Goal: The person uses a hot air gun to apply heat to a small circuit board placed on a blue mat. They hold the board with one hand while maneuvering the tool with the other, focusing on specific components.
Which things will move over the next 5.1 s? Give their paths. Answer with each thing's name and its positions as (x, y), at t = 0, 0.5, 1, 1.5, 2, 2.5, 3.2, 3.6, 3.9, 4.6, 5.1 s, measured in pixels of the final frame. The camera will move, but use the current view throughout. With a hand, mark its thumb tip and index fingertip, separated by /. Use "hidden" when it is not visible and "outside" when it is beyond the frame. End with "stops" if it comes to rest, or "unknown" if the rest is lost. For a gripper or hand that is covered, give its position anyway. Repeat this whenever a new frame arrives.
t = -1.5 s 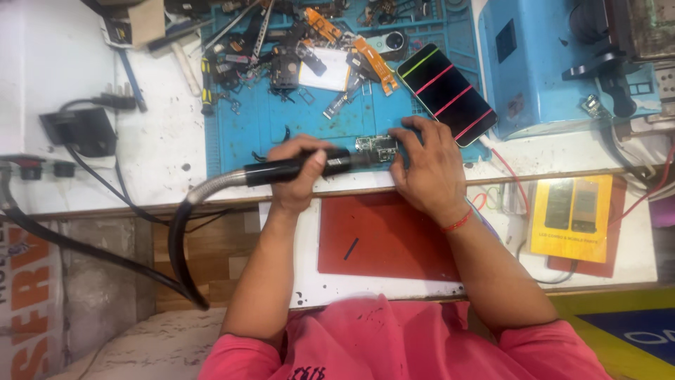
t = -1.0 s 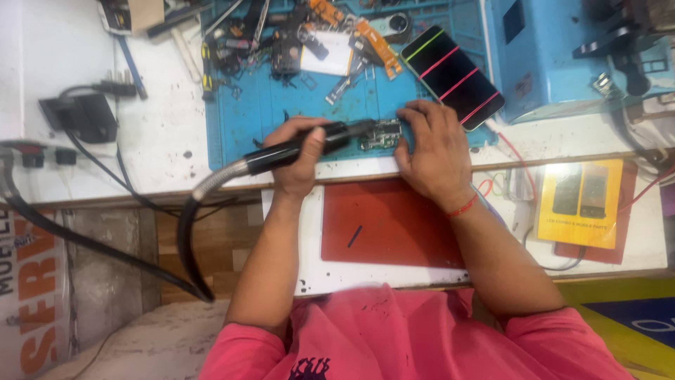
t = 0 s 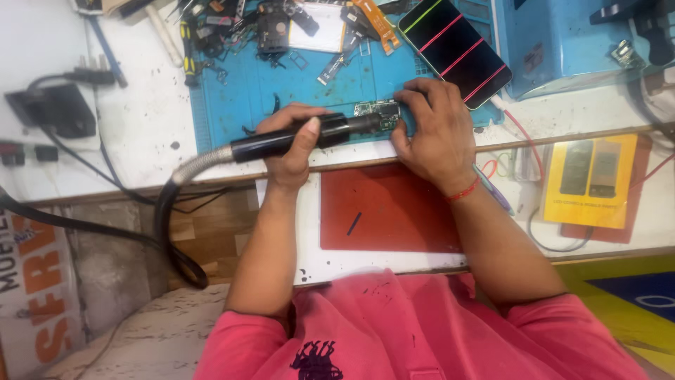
left hand: (312, 118)/(319, 109) (314, 118)/(317, 109) (315, 118)/(320, 109) (320, 123)/(322, 113) (311, 115)/(313, 103) (319, 131)/(327, 123) (311, 117)/(317, 110) (314, 117)/(319, 112) (318, 123)/(323, 119) (316, 126)/(321, 119) (317, 118)/(321, 111)

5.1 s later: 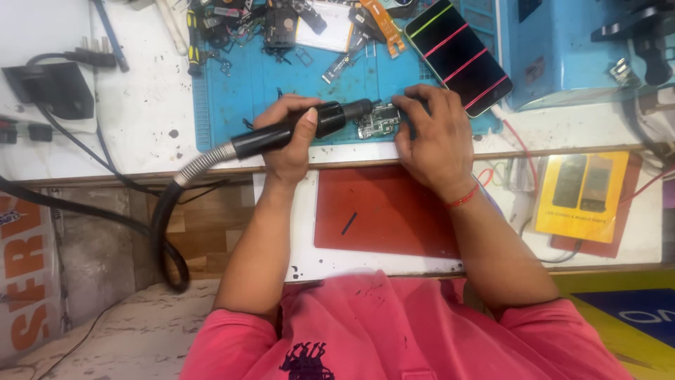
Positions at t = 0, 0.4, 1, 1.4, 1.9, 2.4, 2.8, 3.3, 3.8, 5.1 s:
black hot air gun with hose: (288, 132) (295, 132) (298, 134) (300, 134) (295, 132) (292, 134) (294, 130) (302, 134) (297, 129) (295, 126)

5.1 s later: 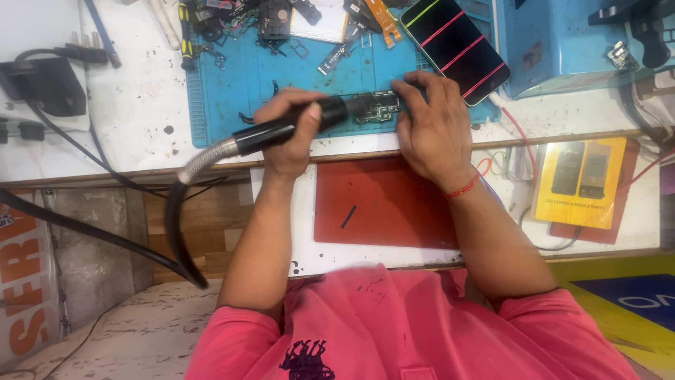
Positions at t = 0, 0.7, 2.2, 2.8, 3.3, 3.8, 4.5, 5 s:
black hot air gun with hose: (291, 127) (295, 129) (286, 118) (274, 132) (269, 130) (272, 130) (280, 128) (274, 130)
left hand: (317, 107)/(321, 99) (322, 109)/(323, 101) (310, 99)/(309, 90) (303, 115)/(310, 104) (301, 108)/(307, 100) (301, 108)/(304, 100) (307, 112)/(311, 102) (299, 112)/(303, 101)

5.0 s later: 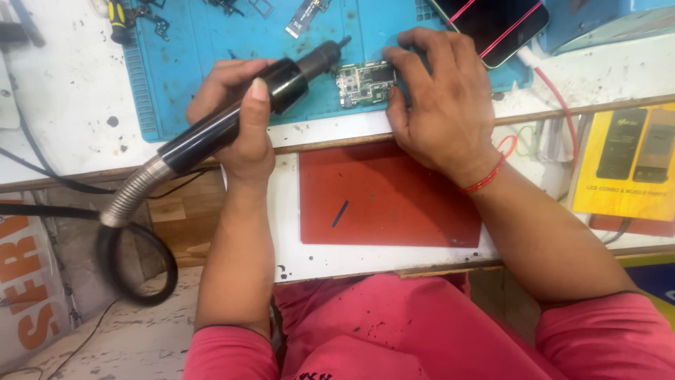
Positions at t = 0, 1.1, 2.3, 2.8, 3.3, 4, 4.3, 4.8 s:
black hot air gun with hose: (236, 120) (240, 125) (238, 115) (240, 127) (247, 118) (241, 123) (252, 130) (241, 120)
left hand: (265, 94)/(272, 79) (275, 102)/(279, 82) (273, 94)/(279, 77) (274, 103)/(281, 81) (284, 99)/(287, 77) (274, 96)/(280, 82) (283, 103)/(289, 87) (277, 97)/(280, 79)

